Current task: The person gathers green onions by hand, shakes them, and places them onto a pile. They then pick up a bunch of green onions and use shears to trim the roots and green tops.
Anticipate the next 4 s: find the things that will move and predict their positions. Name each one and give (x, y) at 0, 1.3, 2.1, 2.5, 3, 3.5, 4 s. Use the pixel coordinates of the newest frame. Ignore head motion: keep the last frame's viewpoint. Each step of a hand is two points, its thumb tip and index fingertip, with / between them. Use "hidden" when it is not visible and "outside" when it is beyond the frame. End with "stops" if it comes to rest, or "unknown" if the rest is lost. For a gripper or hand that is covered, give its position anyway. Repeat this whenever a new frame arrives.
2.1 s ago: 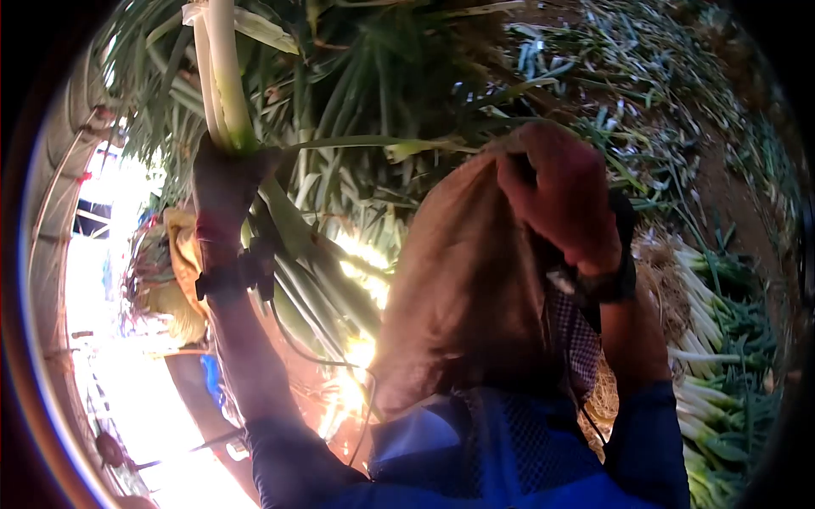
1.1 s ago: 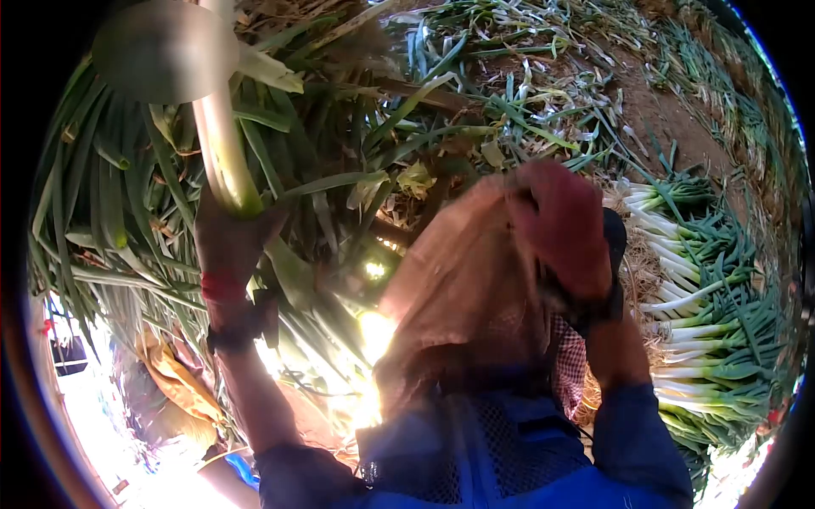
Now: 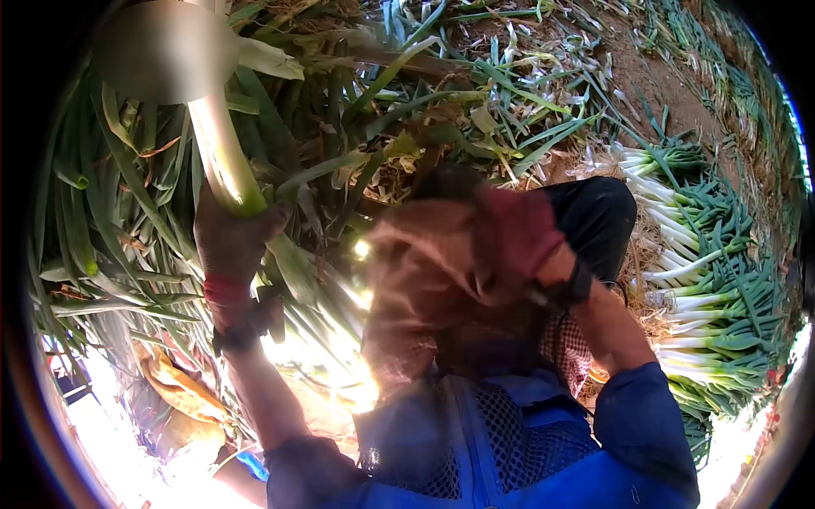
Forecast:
bunch of peeled green onions: (242, 204) (295, 215) (385, 211) (324, 227) (307, 231) (391, 209) (456, 254)
brown cloth apron: (439, 286) (454, 259) (477, 257) (441, 262) stops
left hand: (272, 202)/(245, 164) (345, 218)/(302, 170) (401, 252)/(397, 180) (342, 267)/(340, 210) (322, 262)/(323, 197) (419, 247)/(399, 185) (462, 269)/(455, 212)
right hand: (484, 216)/(485, 203) (458, 171)/(467, 154) (488, 94)/(498, 71) (595, 69)/(604, 46) (439, 126)/(446, 124) (439, 185)/(394, 145) (541, 245)/(524, 212)

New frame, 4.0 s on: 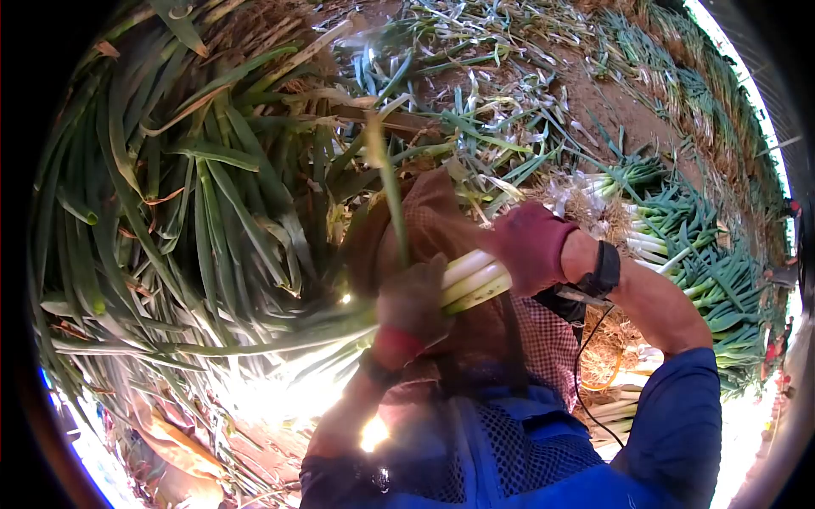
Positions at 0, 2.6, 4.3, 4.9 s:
bunch of peeled green onions: (448, 290) (738, 166) (656, 422) (663, 417)
left hand: (454, 303)/(443, 254) (506, 200)/(497, 202) (483, 209)/(486, 198) (490, 212)/(495, 199)

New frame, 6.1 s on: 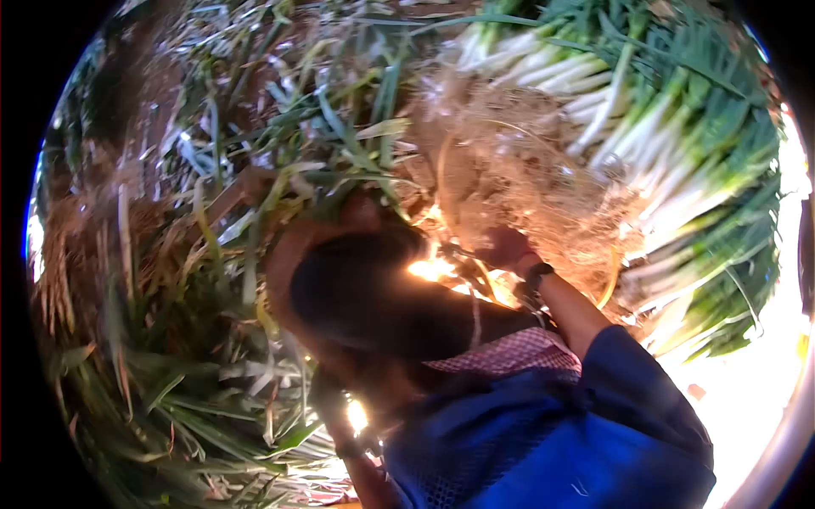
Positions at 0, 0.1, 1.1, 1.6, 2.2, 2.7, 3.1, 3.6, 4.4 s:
dark trimming tool with hose: (465, 255) (462, 256) (253, 456) (243, 415) (251, 408) (246, 380) (259, 369) (241, 373) (248, 381)
left hand: (324, 350)/(318, 348) (325, 368)/(321, 357) (236, 432)/(220, 399) (188, 387)/(158, 407) (186, 393)/(159, 411) (225, 385)/(203, 385) (267, 398)/(241, 400) (241, 381)/(224, 378) (223, 360)/(197, 370)
right hand: (479, 249)/(490, 239) (469, 256)/(477, 249) (280, 477)/(248, 451) (279, 434)/(245, 413) (286, 428)/(267, 411) (286, 407)/(261, 380) (284, 387)/(252, 355) (268, 376)/(223, 357) (288, 382)/(238, 366)

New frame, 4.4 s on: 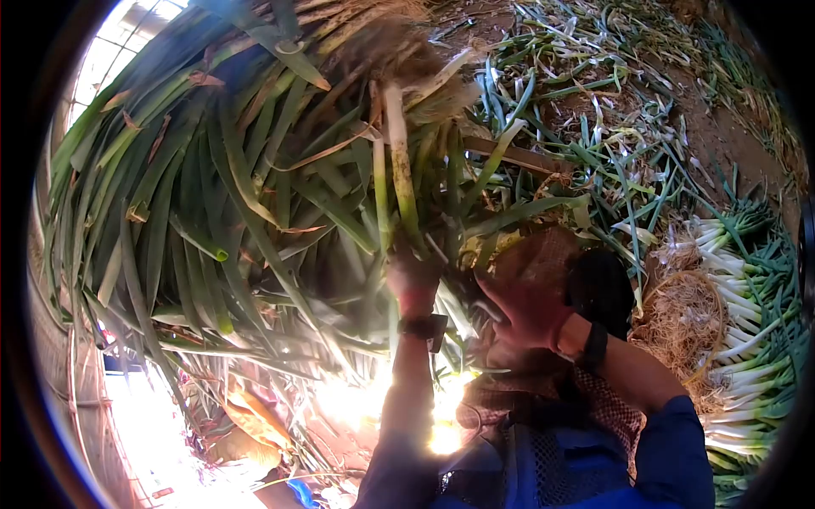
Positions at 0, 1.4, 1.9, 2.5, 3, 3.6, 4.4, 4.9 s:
dark trimming tool with hose: (467, 288) (460, 198) (475, 234) (456, 303) (428, 207) (477, 254) (496, 288) (488, 295)
thick green onion: (406, 204) (418, 210) (461, 209) (531, 265) stops
thin green onion: (382, 216) (382, 216) (382, 216) (398, 232) (409, 213) (441, 237) (493, 251) (493, 251)
left hand: (435, 245)/(397, 223) (440, 264)/(412, 234) (477, 278)/(453, 253) (404, 245)/(391, 234) (421, 249)/(414, 247) (444, 279)/(435, 270) (312, 244)/(275, 223) (327, 281)/(317, 279)
right hand: (502, 322)/(480, 270) (475, 224)/(474, 168) (485, 270)/(485, 210) (482, 341)/(469, 289) (452, 238)/(440, 183) (490, 287)/(491, 232) (504, 322)/(506, 259) (500, 340)/(500, 275)

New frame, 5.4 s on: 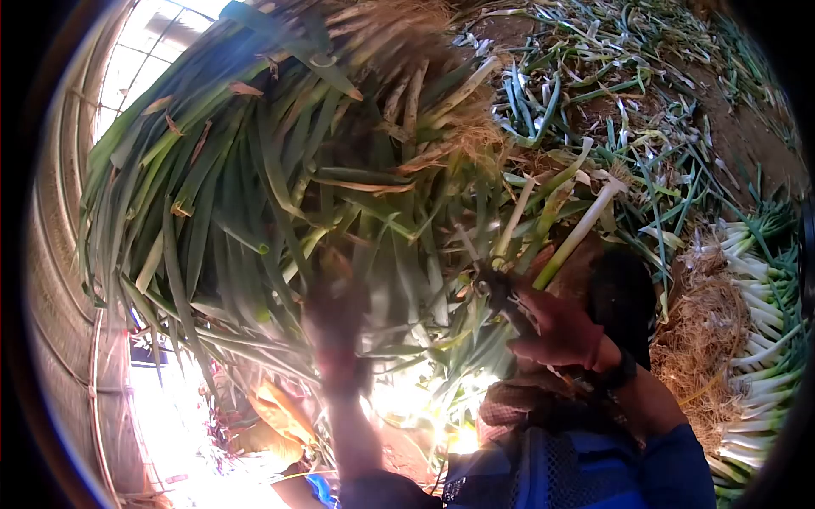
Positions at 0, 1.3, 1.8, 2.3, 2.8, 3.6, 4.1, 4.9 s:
dark trimming tool with hose: (500, 293) (480, 248) (486, 254) (480, 212) (477, 280) (531, 263) (518, 302) (493, 294)
green onion with pale stalk: (350, 216) (447, 222) (447, 217) (448, 212) (444, 224) (534, 253) (527, 232) (527, 232)
green onion with brownish stalk: hidden (456, 152) (456, 152) (456, 152) (456, 152) (456, 152) (455, 161) (455, 240)
left hand: (358, 277)/(333, 263) (429, 269)/(431, 250) (431, 275)/(434, 258) (433, 276)/(436, 261) (432, 275)/(435, 260) (496, 327)/(487, 304) (439, 212)/(431, 194) (432, 275)/(442, 271)
right hand: (515, 342)/(511, 277) (493, 287)/(488, 233) (499, 293)/(493, 242) (495, 247)/(487, 197) (498, 317)/(485, 264) (538, 305)/(536, 251) (534, 342)/(524, 294) (515, 335)/(503, 279)

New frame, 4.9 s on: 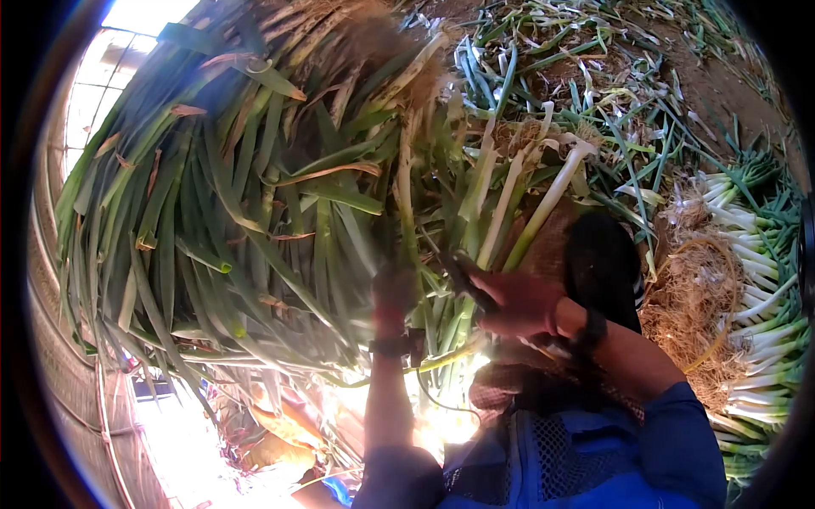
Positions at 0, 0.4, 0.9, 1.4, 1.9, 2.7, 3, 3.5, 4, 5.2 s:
dark trimming tool with hose: (461, 277) (450, 248) (452, 196) (455, 224) (462, 274) (466, 278) (453, 300) (399, 278) (431, 315) (417, 252)
green onion with brownish stalk: (407, 229) (411, 235) (419, 246) (422, 251) (455, 259) (479, 262) stops
slender green onion: hidden hidden hidden hidden hidden hidden (348, 237) (357, 244) (363, 248) (412, 280)
left hand: (400, 265)/(410, 260) (404, 270)/(406, 266) (417, 286)/(412, 279) (423, 282)/(424, 280) (461, 313)/(452, 307) (376, 280)/(358, 282) (372, 272)/(362, 267) (378, 270)/(369, 269) (384, 286)/(379, 279) (434, 311)/(427, 295)
right hand: (489, 318)/(470, 260) (472, 281)/(459, 225) (465, 230)/(461, 185) (467, 252)/(462, 204) (479, 308)/(471, 252) (486, 320)/(473, 255) (478, 340)/(453, 275) (436, 319)/(414, 255) (470, 351)/(440, 292) (439, 288)/(426, 224)

